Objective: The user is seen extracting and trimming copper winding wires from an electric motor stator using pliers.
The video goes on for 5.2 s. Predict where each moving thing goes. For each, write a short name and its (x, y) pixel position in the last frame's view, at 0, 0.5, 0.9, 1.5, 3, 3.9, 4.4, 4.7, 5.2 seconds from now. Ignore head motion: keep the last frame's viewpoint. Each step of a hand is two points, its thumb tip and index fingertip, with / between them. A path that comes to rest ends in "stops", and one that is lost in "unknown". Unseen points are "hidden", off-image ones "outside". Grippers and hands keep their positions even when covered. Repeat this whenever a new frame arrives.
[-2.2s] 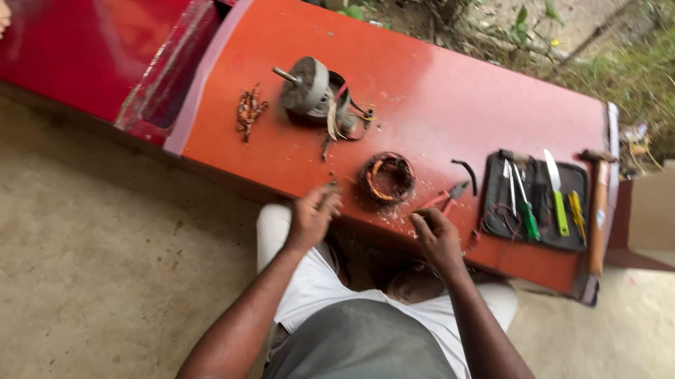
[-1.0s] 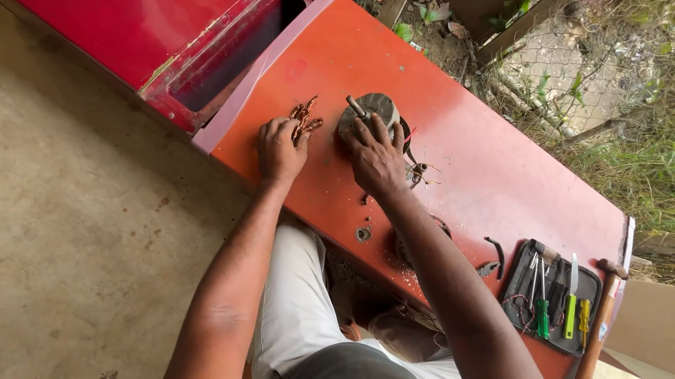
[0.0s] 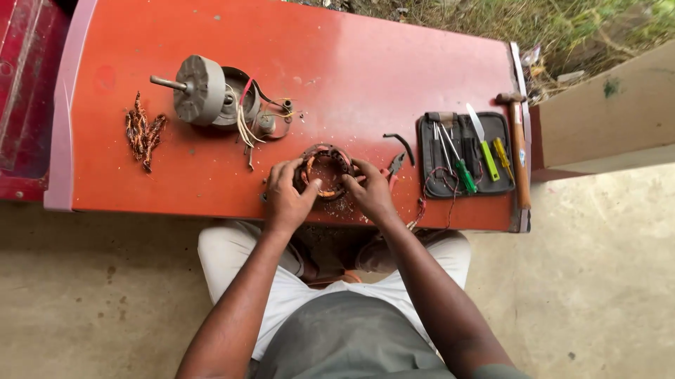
ring-shaped motor stator with copper windings: (325, 173) (322, 170) (322, 173) (321, 167) (328, 172) (332, 168) (333, 172) (350, 161) (338, 171)
left hand: (317, 181)/(300, 160) (312, 170)/(298, 151) (308, 170)/(300, 158) (305, 167)/(298, 152) (328, 166)/(318, 152) (332, 150)/(323, 154) (323, 139)/(322, 154) (343, 133)/(352, 143) (333, 184)/(333, 172)
right hand: (344, 178)/(348, 160) (341, 172)/(349, 156) (342, 164)/(345, 158) (343, 176)/(353, 164) (351, 176)/(346, 148) (349, 192)/(348, 180) (353, 198)/(348, 178) (357, 179)/(361, 164) (358, 193)/(361, 173)

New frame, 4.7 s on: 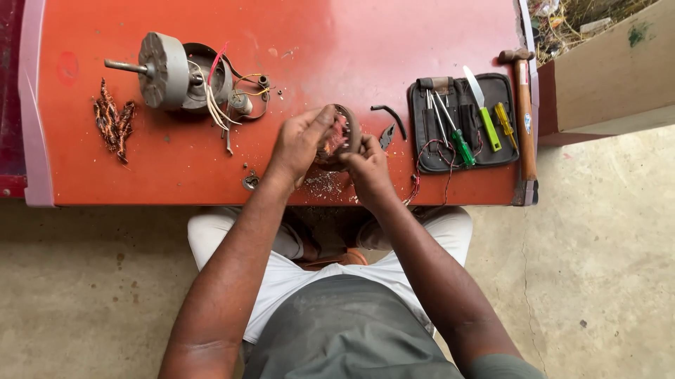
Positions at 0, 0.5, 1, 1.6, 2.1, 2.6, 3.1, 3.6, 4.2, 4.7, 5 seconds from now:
ring-shaped motor stator with copper windings: (335, 136) (326, 147) (328, 153) (330, 154) (327, 154) (327, 155) (325, 151) (325, 153) stops
left hand: (320, 106)/(333, 116) (318, 161)/(319, 148) (326, 181)/(321, 170) (326, 174)/(321, 168) (325, 169)/(319, 165) (319, 163)/(317, 158) (320, 168)/(319, 162) stops
right hand: (345, 154)/(349, 138) (347, 170)/(350, 147) (336, 184)/(333, 170) (337, 184)/(336, 167) (341, 186)/(336, 164) (343, 179)/(337, 163) (327, 170)/(328, 161) (331, 164)/(335, 167) (329, 172)/(328, 165) stops

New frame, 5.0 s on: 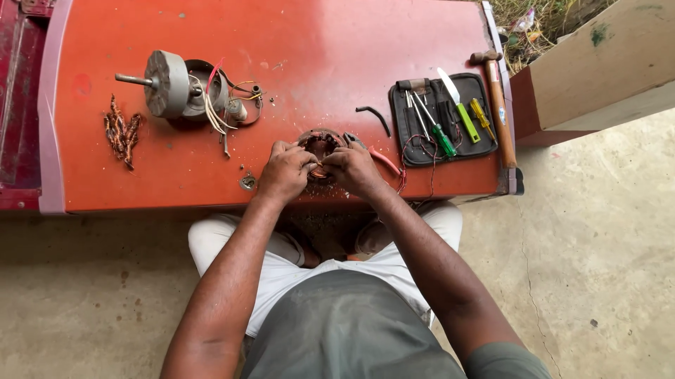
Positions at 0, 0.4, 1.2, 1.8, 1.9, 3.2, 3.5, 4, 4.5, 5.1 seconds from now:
left hand: (315, 167)/(315, 162) (291, 165)/(293, 150) (312, 186)/(309, 162) (311, 179)/(299, 138) (311, 180)/(300, 140) (312, 176)/(290, 139) stops
right hand: (325, 171)/(323, 164) (339, 168)/(335, 161) (316, 181)/(320, 162) (319, 179)/(320, 162) (323, 178)/(321, 162) (323, 176)/(317, 151) (318, 172)/(319, 155) (321, 168)/(321, 156) (338, 155)/(327, 141) (336, 167)/(313, 149)

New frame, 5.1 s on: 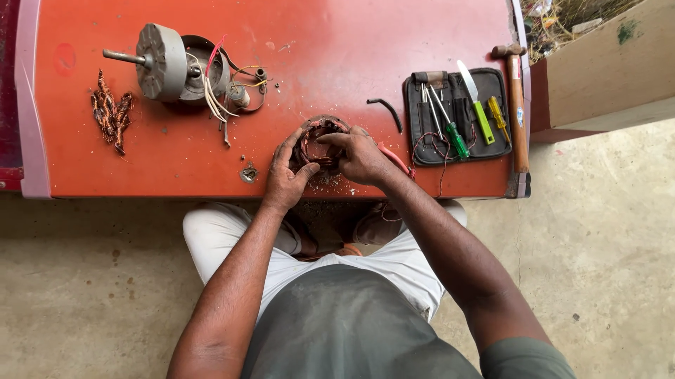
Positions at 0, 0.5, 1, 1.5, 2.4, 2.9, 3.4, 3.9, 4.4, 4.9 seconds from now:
right hand: (345, 160)/(321, 140) (342, 165)/(326, 135) (325, 150)/(325, 136) (323, 163)/(325, 149) (334, 173)/(327, 170) (328, 169)/(328, 158) (335, 178)/(330, 163) (331, 158)/(328, 150) (328, 168)/(325, 163) (367, 160)/(362, 152)

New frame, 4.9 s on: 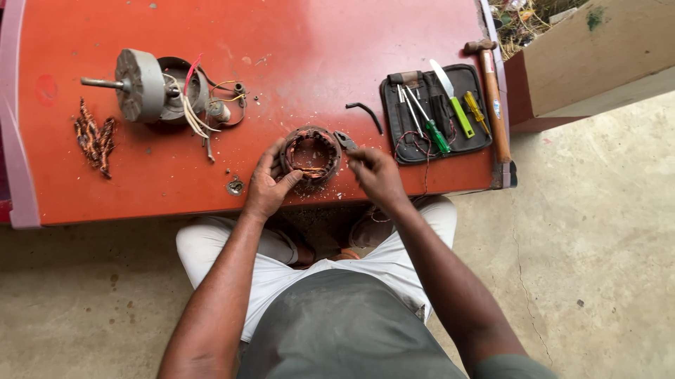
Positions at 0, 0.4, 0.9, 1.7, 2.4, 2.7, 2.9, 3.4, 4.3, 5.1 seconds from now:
red-handled pliers: (353, 149) (353, 149) (359, 151) (326, 202) (317, 186) (317, 185) (317, 185) (314, 193) (313, 202) (312, 193)
left hand: (301, 171)/(280, 139) (297, 142)/(287, 128) (302, 149)/(291, 135) (317, 137)/(289, 123) (315, 143)/(292, 126) (314, 144)/(292, 125) (313, 144)/(292, 125) (298, 126)/(299, 136) (284, 125)/(292, 140) (288, 127)/(294, 137)
right hand: (351, 164)/(347, 156) (312, 173)/(313, 165) (363, 171)/(373, 148) (338, 233)/(310, 207) (325, 208)/(310, 194) (325, 209)/(311, 194) (325, 211)/(312, 195) (314, 214)/(307, 205) (315, 217)/(314, 217) (311, 215)/(313, 212)

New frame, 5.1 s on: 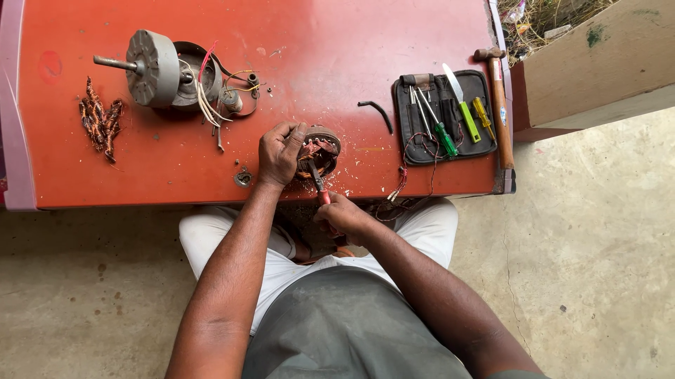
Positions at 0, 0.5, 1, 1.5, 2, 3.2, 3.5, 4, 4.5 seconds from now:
red-handled pliers: (322, 193) (323, 218) (356, 145) stops
left hand: (303, 125)/(305, 136) (287, 119)/(294, 139) (283, 122)/(292, 142) (280, 122)/(294, 141) (278, 123)/(290, 142) (280, 124)/(288, 148) (284, 131)/(296, 143) (278, 128)/(289, 145) (279, 127)/(291, 144)
right hand: (317, 215)/(319, 212) (319, 237)/(321, 229) (352, 163)/(370, 139) (321, 180)/(319, 172) (319, 174)/(329, 168) (334, 178)/(330, 168) (331, 177)/(326, 174) (302, 186)/(306, 182) (298, 176)/(301, 173)

